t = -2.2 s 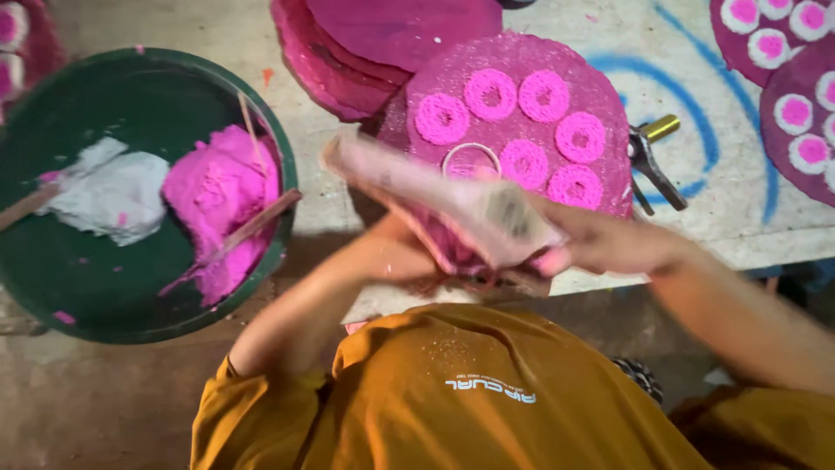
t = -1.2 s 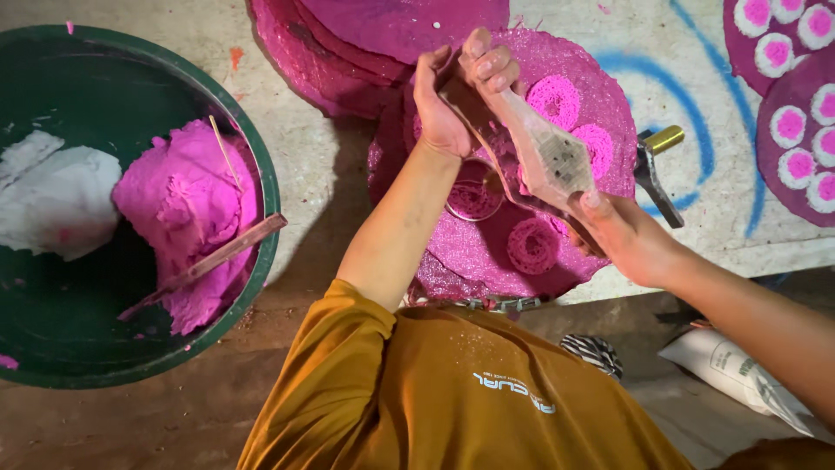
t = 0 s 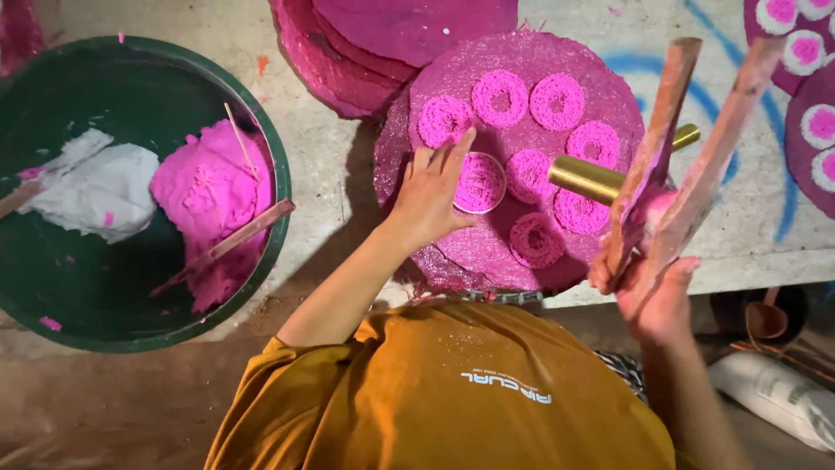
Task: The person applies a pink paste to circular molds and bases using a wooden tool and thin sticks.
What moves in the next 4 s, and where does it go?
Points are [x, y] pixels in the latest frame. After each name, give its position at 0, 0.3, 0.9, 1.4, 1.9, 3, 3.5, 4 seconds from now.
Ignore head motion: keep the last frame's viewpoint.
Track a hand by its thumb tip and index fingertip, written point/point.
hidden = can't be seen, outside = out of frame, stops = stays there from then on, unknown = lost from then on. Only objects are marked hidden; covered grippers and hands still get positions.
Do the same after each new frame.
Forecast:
wooden press with brass nozzle for pink dough: [652, 209] [682, 218] [713, 216] [699, 210] [542, 161] [439, 127] [446, 108] [446, 93]
thin white ring mold: [476, 183] [487, 184] [505, 239] [429, 178] stops
left hand: [477, 228]/[468, 129] [483, 221]/[469, 134] [486, 276]/[470, 192] [426, 226]/[378, 183] [408, 89]/[414, 49] [280, 59]/[326, 77] [301, 44]/[339, 62] [356, 100]/[394, 101]
right hand: [711, 264]/[616, 238] [719, 286]/[633, 237] [742, 280]/[651, 246] [737, 267]/[639, 228] [613, 171]/[555, 205] [491, 128]/[503, 152] [495, 106]/[512, 133] [493, 97]/[503, 127]

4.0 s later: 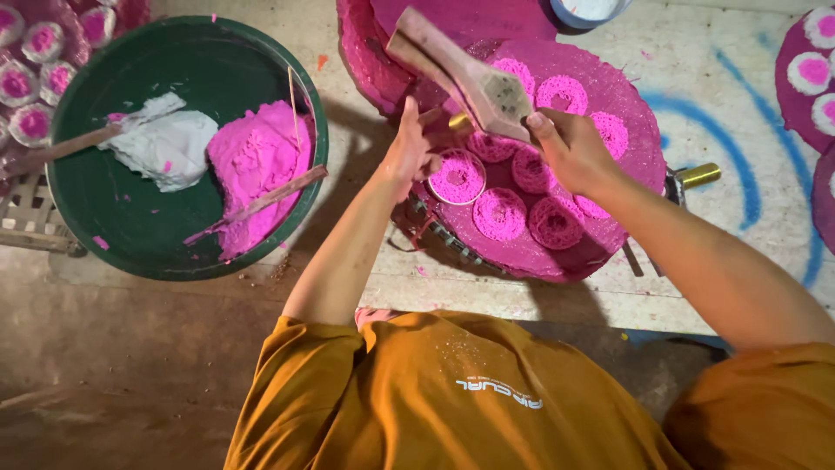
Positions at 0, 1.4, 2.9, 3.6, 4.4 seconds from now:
wooden press with brass nozzle for pink dough: [493, 102] [675, 204] [734, 258] stops
wooden press with brass nozzle for white dough: [677, 185] [677, 185] [700, 239] [549, 237] [523, 175]
thin white ring mold: [455, 176] [456, 191] [415, 268] hidden hidden
left hand: [408, 103]/[441, 111] [460, 223]/[441, 144] [443, 200]/[442, 158] [431, 133]/[522, 69] [407, 92]/[434, 83]
right hand: [534, 115]/[538, 146] [689, 261]/[626, 242] [697, 289]/[776, 238] [629, 255]/[556, 266] [595, 192]/[562, 220]

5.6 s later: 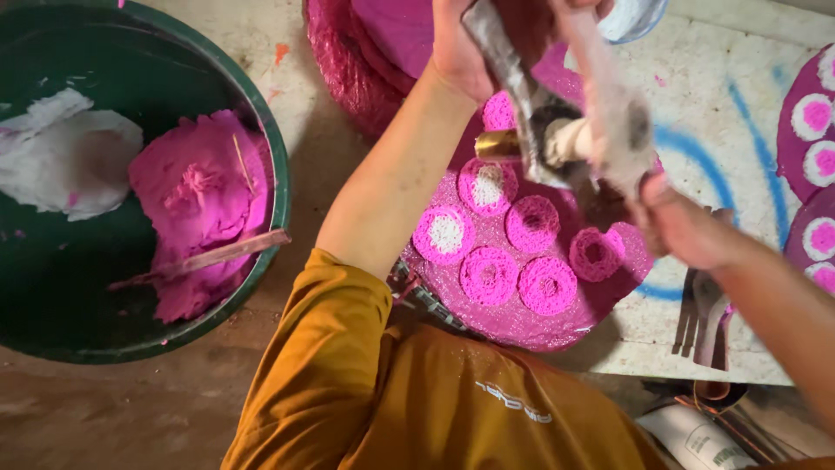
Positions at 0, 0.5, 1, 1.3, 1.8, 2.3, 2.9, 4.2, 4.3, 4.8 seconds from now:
wooden press with brass nozzle for white dough: [581, 137] [582, 108] [630, 105] [644, 125] [639, 129] [678, 169] [675, 176] [591, 243] [588, 242] [577, 191]
left hand: outside outside outside outside outside/[614, 5] [631, 37]/[645, 59] [640, 34]/[651, 56] [536, 123]/[546, 146] [533, 121]/[540, 146] [510, 52]/[520, 77]
right hand: [665, 175]/[607, 187] [634, 146]/[608, 183] [693, 143]/[626, 142] [690, 166]/[646, 199] [670, 170]/[639, 170] [712, 209]/[682, 236] [702, 217]/[657, 234] [615, 286]/[603, 273] [615, 285]/[598, 274] [608, 229]/[587, 228]

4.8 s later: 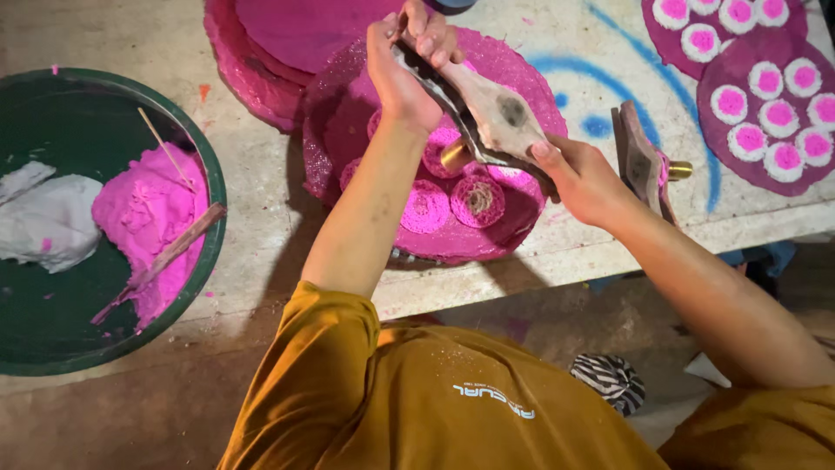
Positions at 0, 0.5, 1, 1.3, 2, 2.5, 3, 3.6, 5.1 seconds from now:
wooden press with brass nozzle for white dough: [498, 124] [483, 106] [475, 155] [511, 427] [209, 315] [51, 337] [21, 351] [15, 349] outside
wooden spatula for white dough: hidden hidden hidden outside outside outside outside outside [85, 230]
left hand: [396, 21]/[413, 40] [383, 28]/[397, 48] [461, 237]/[494, 164] [460, 456]/[509, 396] [180, 374]/[219, 341] [110, 376]/[119, 352] [74, 385]/[86, 365] [29, 408]/[60, 371] [1, 358]/outside
right hand: [536, 148]/[528, 160] [512, 127]/[519, 128] [552, 232]/[554, 179] [613, 447]/[573, 332] [247, 176]/[228, 193] [112, 320]/[70, 365] [93, 290]/[19, 348] [115, 293]/[9, 286] [74, 259]/[77, 259]

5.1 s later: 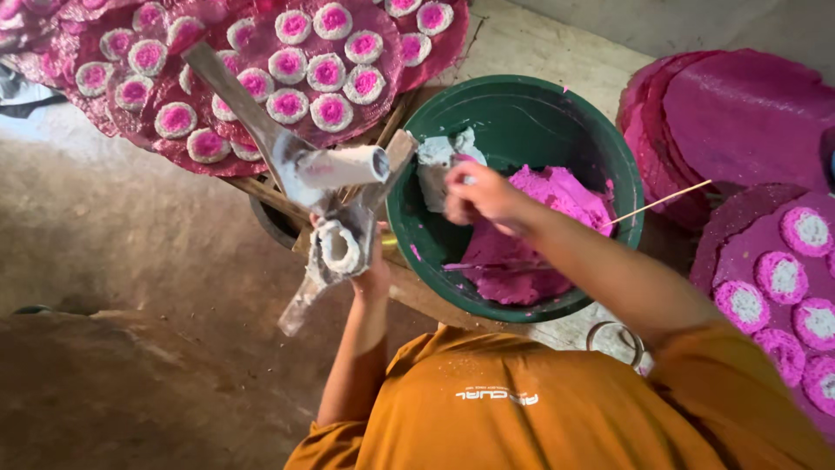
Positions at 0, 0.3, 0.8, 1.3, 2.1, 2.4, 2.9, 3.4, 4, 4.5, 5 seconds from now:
wooden press with brass nozzle for white dough: [333, 215] [340, 153] [367, 141] [327, 129] [424, 190] [438, 195] [453, 204] [453, 201] [390, 144] [304, 144] [485, 186]
wooden spatula for white dough: [463, 170] [530, 148] [496, 182] [525, 178] [505, 205] [504, 170] [493, 228] [485, 222] [489, 206] [507, 168] hidden
left hand: [375, 224]/[318, 214] [382, 177]/[340, 149] [402, 170]/[375, 138] [357, 149]/[316, 123] [440, 217]/[427, 170] [460, 208]/[438, 153] [473, 222]/[456, 165] [468, 214]/[459, 165] [429, 170]/[401, 133] [344, 174]/[321, 149] [476, 253]/[490, 221]
right hand: [451, 186]/[445, 186] [551, 182]/[547, 174] [510, 195]/[507, 196] [559, 199]/[545, 192] [592, 230]/[558, 204] [592, 209]/[555, 165] [535, 236]/[507, 213] [527, 238]/[506, 207] [525, 240]/[508, 221] [532, 202]/[519, 185] [595, 175]/[555, 111]

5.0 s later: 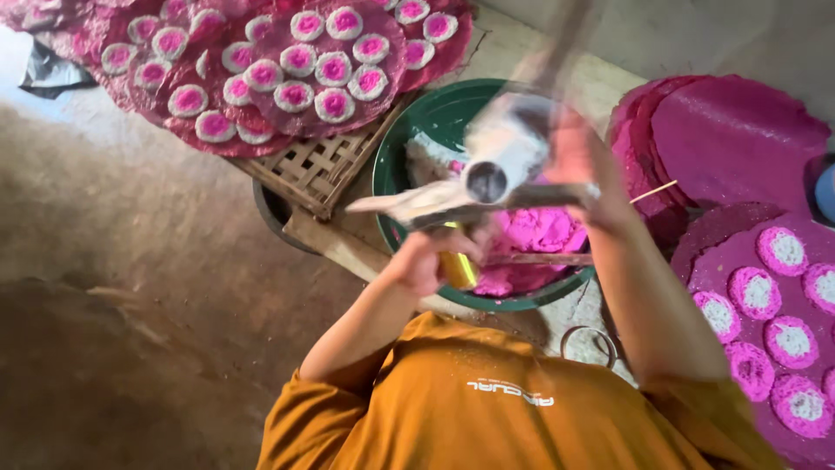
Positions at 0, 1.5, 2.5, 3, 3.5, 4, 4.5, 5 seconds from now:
wooden press with brass nozzle for white dough: [476, 183] outside outside outside outside outside outside outside
round magenta mesh mat with pink dough rings: [783, 329] [783, 329] [783, 329] [783, 329] [790, 320] [791, 311] [751, 303] [768, 320]
left hand: [466, 249]/[481, 219] [798, 242]/outside [787, 283]/[788, 271] [717, 299]/[720, 282] [708, 304]/[703, 286] [703, 298]/[702, 281] [711, 267]/[714, 241] [745, 269]/[745, 259]
right hand: [580, 172]/[543, 112] outside outside outside outside outside outside outside

